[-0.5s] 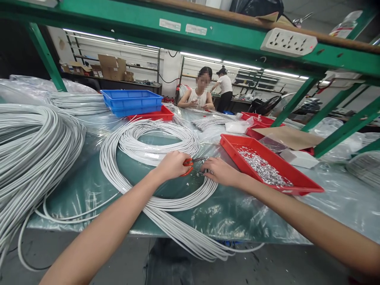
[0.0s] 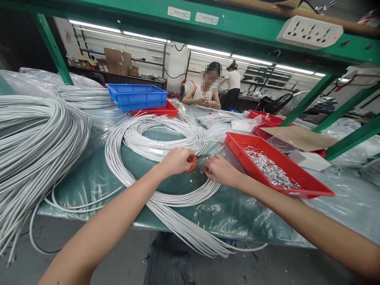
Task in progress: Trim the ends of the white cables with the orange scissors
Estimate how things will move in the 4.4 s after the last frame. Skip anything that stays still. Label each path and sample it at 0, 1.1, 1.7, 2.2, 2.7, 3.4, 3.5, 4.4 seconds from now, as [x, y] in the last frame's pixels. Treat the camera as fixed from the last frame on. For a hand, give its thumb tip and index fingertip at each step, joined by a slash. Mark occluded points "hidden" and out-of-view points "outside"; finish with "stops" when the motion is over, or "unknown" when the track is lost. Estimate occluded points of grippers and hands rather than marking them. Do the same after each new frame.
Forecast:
right hand: [205, 170]/[206, 172] [203, 170]/[202, 172] [268, 154]/[269, 157] [231, 157]/[230, 158] [200, 166]/[190, 167] [194, 173]/[193, 173] [194, 172]/[193, 172] [195, 171]/[188, 172]

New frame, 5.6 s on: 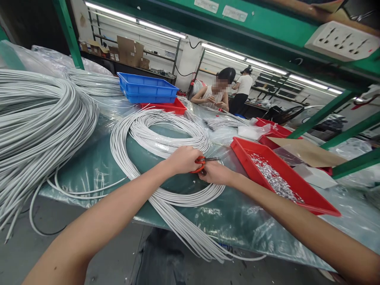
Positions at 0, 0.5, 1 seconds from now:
right hand: [201, 173]/[200, 175] [256, 158]/[255, 159] [279, 167]/[277, 169]

